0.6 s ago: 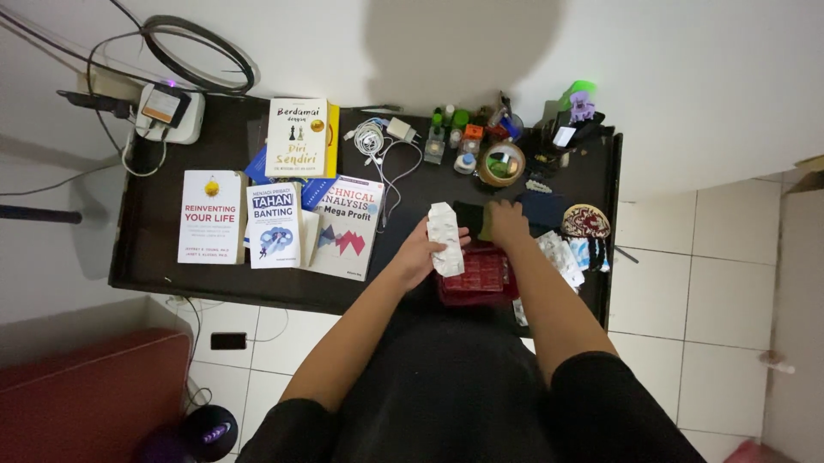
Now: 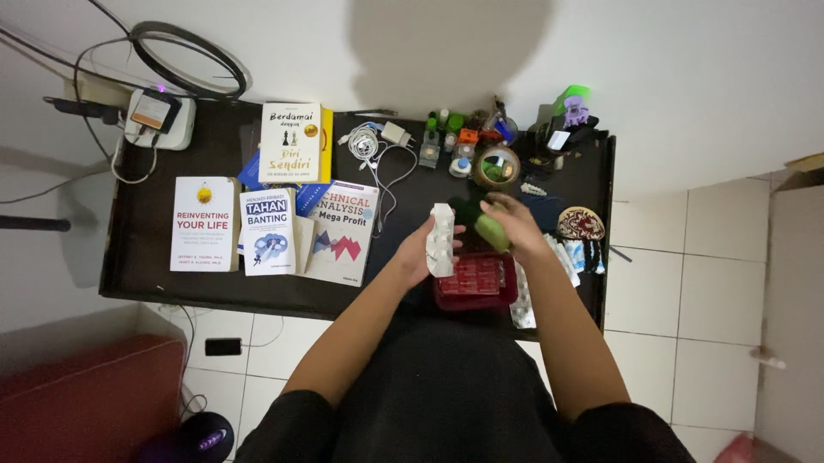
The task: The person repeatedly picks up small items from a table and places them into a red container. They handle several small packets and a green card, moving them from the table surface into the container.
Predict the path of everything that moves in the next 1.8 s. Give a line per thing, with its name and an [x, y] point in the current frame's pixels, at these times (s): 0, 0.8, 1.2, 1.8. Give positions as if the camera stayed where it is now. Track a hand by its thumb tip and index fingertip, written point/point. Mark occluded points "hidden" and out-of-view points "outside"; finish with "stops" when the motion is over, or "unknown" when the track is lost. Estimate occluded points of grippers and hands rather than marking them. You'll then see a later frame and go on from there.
white blister pack with pink pills: [440, 240] [415, 219] [434, 245] [427, 227]
green and black cloth: [480, 224] [440, 281] [509, 227] [438, 250]
left hand: [437, 214]/[454, 212] [418, 201]/[424, 200] [441, 223]/[446, 217] [420, 208]/[435, 201]
right hand: [480, 202]/[490, 197] [451, 278]/[448, 256] [500, 231]/[508, 221] [443, 283]/[423, 248]

